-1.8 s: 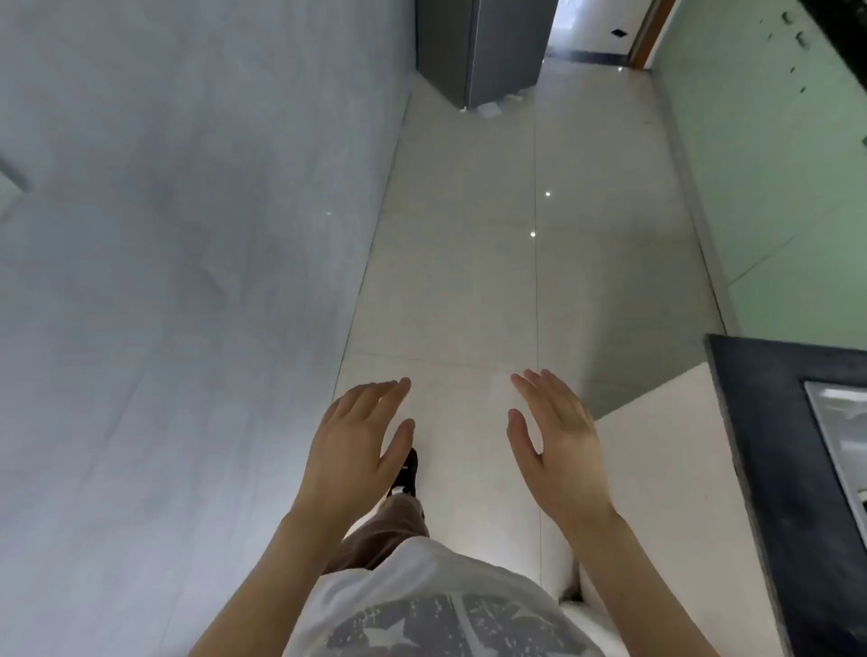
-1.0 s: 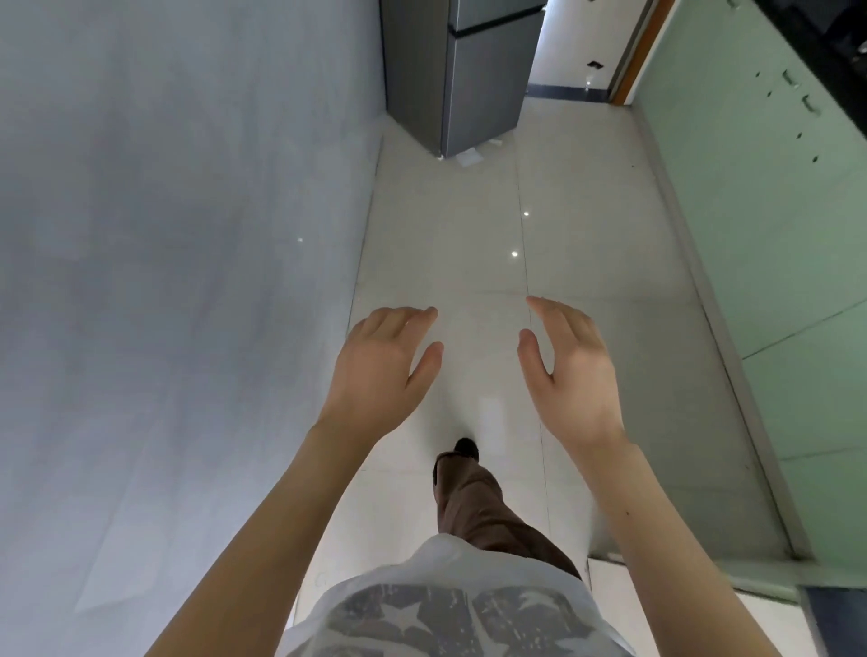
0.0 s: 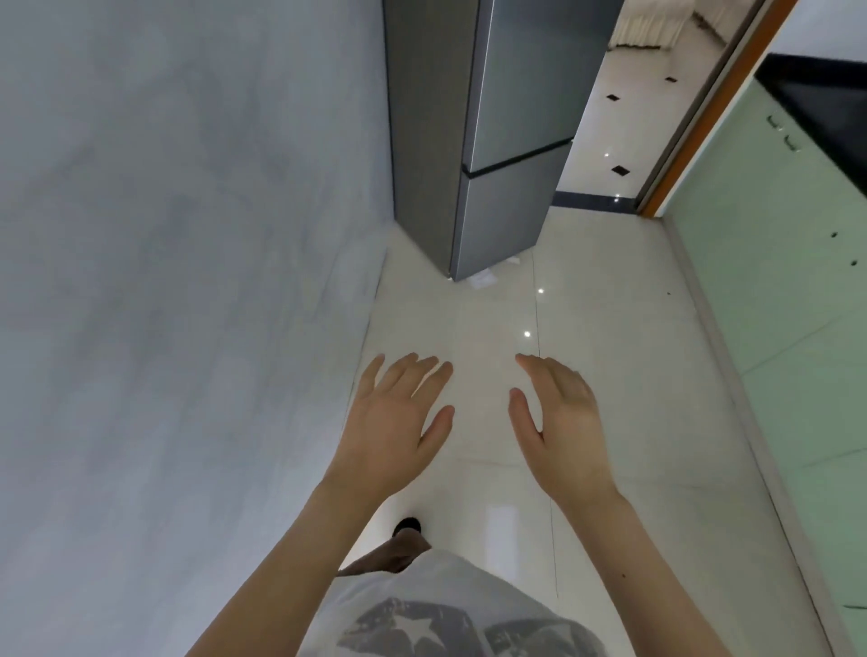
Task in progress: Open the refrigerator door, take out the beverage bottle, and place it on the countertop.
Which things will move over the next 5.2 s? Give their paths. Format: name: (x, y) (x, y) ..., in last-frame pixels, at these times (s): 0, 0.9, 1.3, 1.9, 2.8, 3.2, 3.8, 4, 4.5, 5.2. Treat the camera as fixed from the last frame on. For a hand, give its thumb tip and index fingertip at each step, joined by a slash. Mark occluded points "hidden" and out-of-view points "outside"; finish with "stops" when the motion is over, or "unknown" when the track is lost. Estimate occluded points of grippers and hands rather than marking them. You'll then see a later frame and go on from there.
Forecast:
gray upper refrigerator door: (535, 75) (535, 75) (535, 75) (535, 75) outside outside outside outside outside outside
left hand: (447, 403)/(443, 370) (498, 125)/(491, 127) (490, 100)/(485, 103) outside outside outside outside outside outside outside
right hand: (520, 393)/(521, 363) (544, 123)/(543, 117) (520, 103)/(520, 98) outside outside outside outside outside outside outside

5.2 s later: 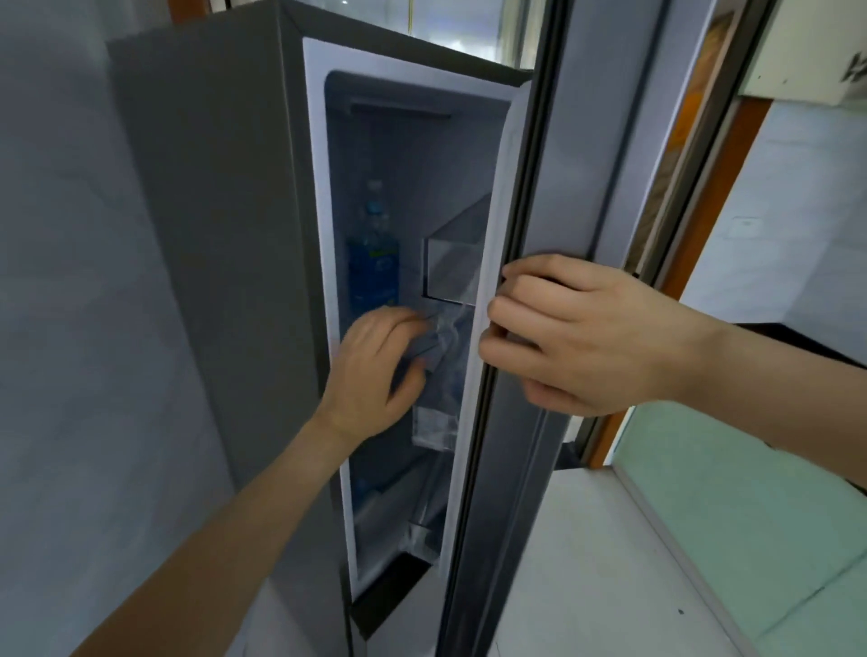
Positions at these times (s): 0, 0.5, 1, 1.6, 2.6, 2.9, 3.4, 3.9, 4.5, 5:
gray upper refrigerator door: (539, 332) (533, 335) (550, 345) (575, 350) (653, 332) (643, 317) (635, 295) (597, 290) (577, 288) (576, 292)
left hand: (417, 355)/(424, 326) (450, 417)/(423, 431) (458, 422)/(427, 433) (524, 455)/(492, 451) (772, 482)/(716, 458) (820, 458)/(766, 444) (843, 399)/(802, 397) (826, 364)/(794, 365) (817, 353)/(792, 354) (817, 358)/(792, 340)
right hand: (509, 348)/(497, 320) (512, 344)/(508, 322) (462, 444)/(452, 416) (532, 465)/(620, 492) (812, 464)/(847, 462) (836, 435)/(861, 430) (831, 375)/(826, 369) (796, 345)/(790, 336) (804, 330)/(775, 321) (830, 323)/(838, 317)

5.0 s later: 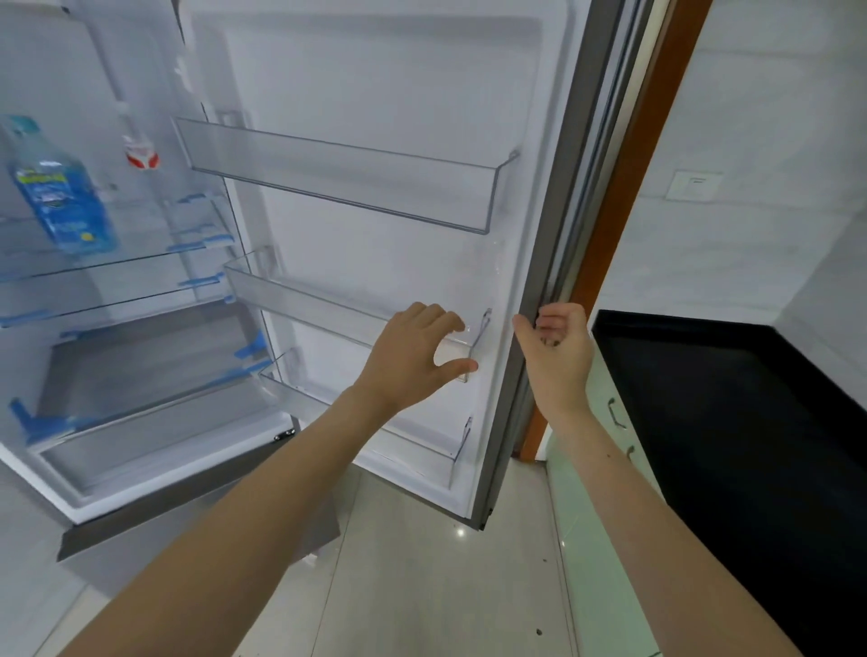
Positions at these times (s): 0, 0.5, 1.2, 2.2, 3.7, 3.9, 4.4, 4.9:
gray upper refrigerator door: (379, 251) (370, 327) stops
blue beverage bottle: (61, 194) (61, 194) (61, 194) (61, 194) (62, 193) (59, 196) (57, 201) (46, 207)
left hand: (472, 362)/(456, 333) (276, 398)/(277, 370) (12, 577)/(33, 555) (85, 301)/(88, 297) (40, 189)/(49, 195) (41, 198)/(48, 199) (29, 185)/(31, 183) outside/(18, 170)
right hand: (515, 315)/(540, 308) (318, 390)/(329, 358) (119, 555)/(136, 514) (98, 301)/(105, 292) (57, 198)/(75, 186) (56, 201)/(70, 187) (55, 238)/(73, 209) (41, 248)/(58, 214)

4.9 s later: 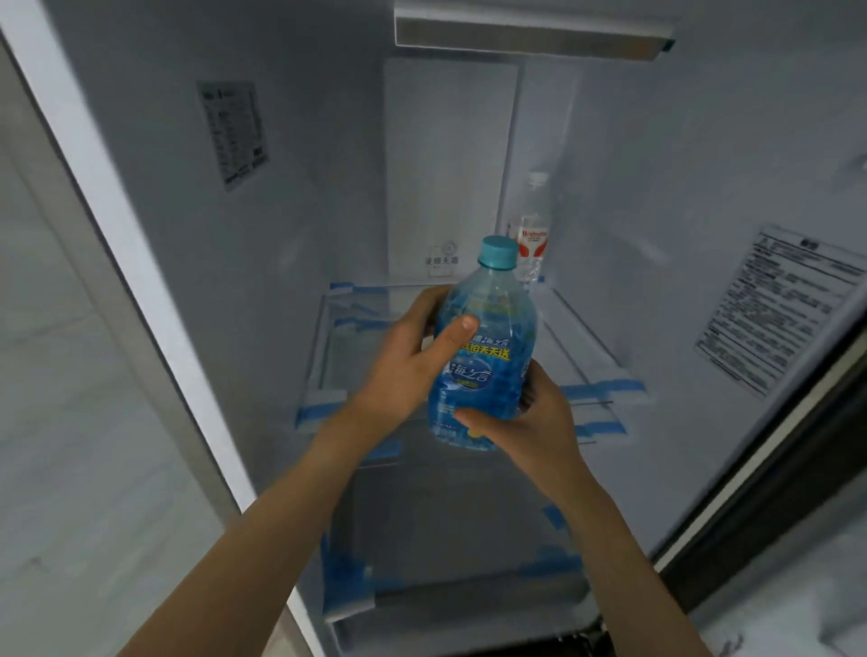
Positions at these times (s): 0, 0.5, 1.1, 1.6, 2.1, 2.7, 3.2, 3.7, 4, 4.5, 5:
blue beverage bottle: (484, 352) (529, 530) hidden hidden hidden hidden hidden hidden hidden hidden hidden
left hand: (473, 314)/(471, 295) (518, 491)/(534, 463) unknown
right hand: (458, 410)/(485, 356) (462, 596)/(527, 551) unknown

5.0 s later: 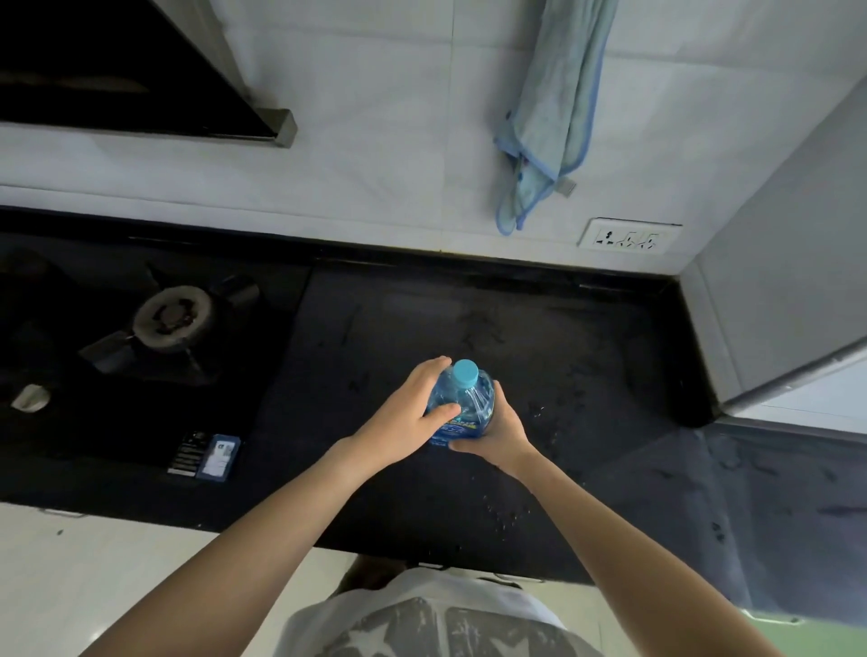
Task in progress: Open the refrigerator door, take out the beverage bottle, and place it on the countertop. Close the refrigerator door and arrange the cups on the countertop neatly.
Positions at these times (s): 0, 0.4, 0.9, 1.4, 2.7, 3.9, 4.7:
left hand: (454, 404)/(449, 356) (450, 400)/(443, 353) (351, 486)/(337, 446) outside unknown
right hand: (449, 447)/(469, 387) (459, 439)/(478, 373) (471, 437)/(470, 397) outside/(222, 632) outside outside outside

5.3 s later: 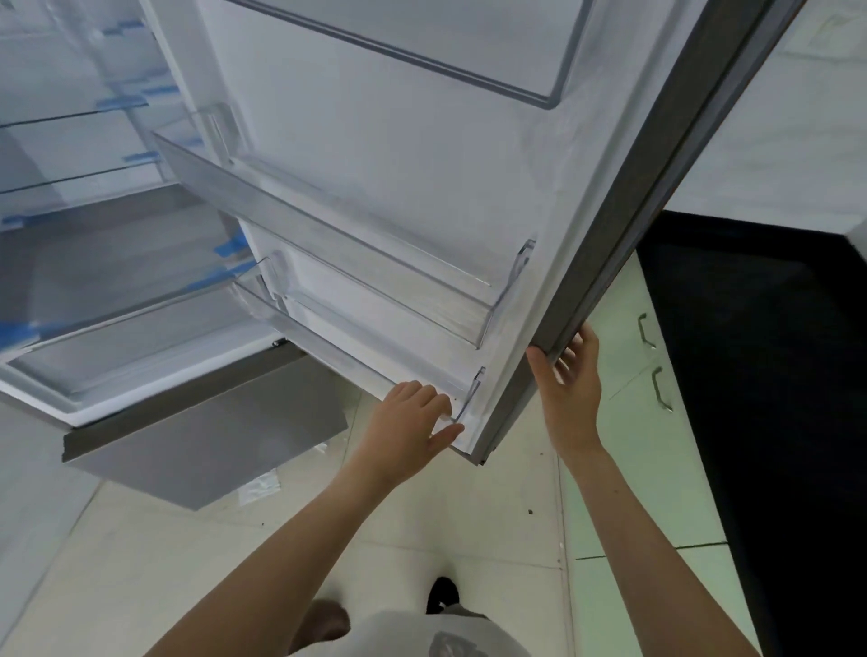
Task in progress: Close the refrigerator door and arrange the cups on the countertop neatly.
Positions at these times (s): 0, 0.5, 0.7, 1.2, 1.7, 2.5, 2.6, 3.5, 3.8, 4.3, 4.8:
gray upper refrigerator door: (406, 190) (435, 213) (420, 225) (388, 238) (357, 256) (264, 280) (264, 270) (179, 213) (169, 213) (168, 171) (169, 169)
left hand: (459, 422)/(442, 419) (342, 495)/(335, 483) (279, 519)/(277, 505) (144, 542)/(150, 526) (54, 535)/(69, 516) outside outside outside outside outside outside
right hand: (531, 348)/(567, 319) (422, 451)/(484, 422) (350, 491)/(415, 474) (166, 559)/(247, 568) (5, 579)/(62, 605) outside outside outside outside outside outside

